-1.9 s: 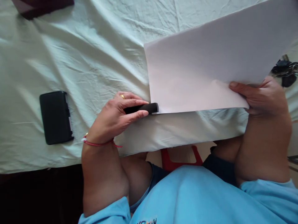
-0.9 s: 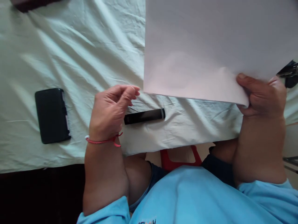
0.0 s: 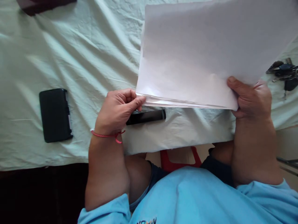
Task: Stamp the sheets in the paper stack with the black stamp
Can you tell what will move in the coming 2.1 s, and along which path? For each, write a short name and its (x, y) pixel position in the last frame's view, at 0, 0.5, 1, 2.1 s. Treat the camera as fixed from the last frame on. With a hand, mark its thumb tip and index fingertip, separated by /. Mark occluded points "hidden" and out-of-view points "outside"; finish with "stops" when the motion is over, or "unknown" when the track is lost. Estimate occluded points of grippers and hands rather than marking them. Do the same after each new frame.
stack of white paper sheets: (205, 55) (205, 50) (201, 50) (195, 49)
left hand: (149, 98)/(139, 109) (148, 92)/(137, 100) (147, 86)/(134, 96) (136, 77)/(129, 92)

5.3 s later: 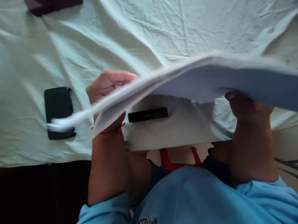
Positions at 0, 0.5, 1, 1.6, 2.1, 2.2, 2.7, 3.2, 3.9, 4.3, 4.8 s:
stack of white paper sheets: hidden (191, 106) (182, 46) (177, 46) (191, 50) (197, 47) (208, 47) (201, 47) (202, 47) (202, 47) (213, 52)

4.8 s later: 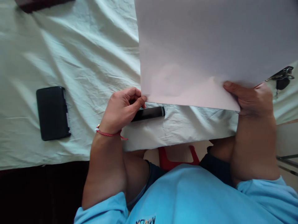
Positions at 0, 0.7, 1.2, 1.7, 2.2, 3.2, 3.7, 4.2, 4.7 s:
stack of white paper sheets: (207, 50) (212, 64) (215, 72) (215, 71) (216, 64) (209, 60) (208, 54) (202, 55) (199, 55)
black stapler-shaped stamp: (146, 114) (146, 114) (144, 114) (146, 114) (148, 121) (147, 127) stops
left hand: (149, 98)/(144, 103) (155, 121)/(157, 109) (149, 114)/(154, 111) (153, 115)/(154, 114) (153, 121)/(154, 121) (160, 97)/(147, 103) (157, 102)/(142, 105) (141, 83)/(138, 93) (144, 85)/(135, 93)
right hand: (220, 86)/(234, 75) (222, 89)/(235, 77) (225, 93)/(240, 84) (225, 93)/(241, 82) (226, 87)/(238, 77) (224, 84)/(234, 78) (227, 81)/(240, 78) (226, 82)/(236, 78) (223, 84)/(234, 78)

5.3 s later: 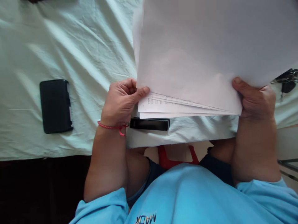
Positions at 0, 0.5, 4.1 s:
stack of white paper sheets: (207, 53) (204, 49) (193, 48)
left hand: (152, 85)/(140, 94) (142, 69)/(132, 94) (147, 75)/(149, 78)
right hand: (232, 82)/(241, 77) (236, 82)/(245, 75) (226, 91)/(237, 75)

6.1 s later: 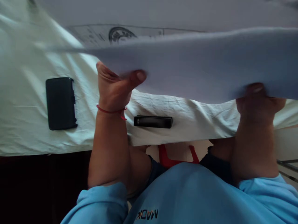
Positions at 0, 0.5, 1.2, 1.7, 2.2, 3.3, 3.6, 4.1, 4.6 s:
stack of white paper sheets: (191, 53) (192, 49) (193, 59) (202, 48) (203, 49) (217, 62) (222, 67) (220, 69) (219, 75)
black stapler-shaped stamp: (153, 122) (153, 122) (153, 122) (153, 122) (153, 122) (153, 122) (153, 122) (150, 113) (148, 112)
left hand: (147, 76)/(138, 67) (150, 76)/(141, 69) (153, 81)/(140, 81) (149, 56)/(150, 79) (168, 92)/(149, 94) (157, 100)/(154, 103) (163, 131)/(164, 117) (156, 119)/(157, 111) (156, 118)/(157, 109)

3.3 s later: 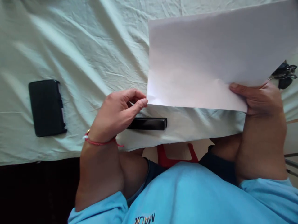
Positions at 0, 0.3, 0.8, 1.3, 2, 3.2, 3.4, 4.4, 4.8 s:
stack of white paper sheets: (212, 59) (218, 65) (216, 67) (215, 73) (208, 79) (214, 58) (210, 55) (202, 47) (205, 48)
black stapler-shaped stamp: (147, 124) (147, 124) (144, 115) (141, 114) (142, 113) (143, 124) stops
left hand: (151, 101)/(148, 104) (158, 133)/(159, 119) (150, 121)/(152, 113) (151, 120)/(151, 110) (153, 117)/(153, 112) (148, 87)/(143, 94) (152, 92)/(144, 84) (155, 83)/(145, 87) (147, 77)/(135, 85)
right hand: (223, 87)/(236, 76) (224, 89)/(236, 79) (224, 89)/(235, 80) (224, 92)/(234, 83) (222, 94)/(229, 86) (225, 84)/(235, 76) (223, 82)/(233, 74) (219, 71)/(225, 69) (221, 71)/(230, 71)

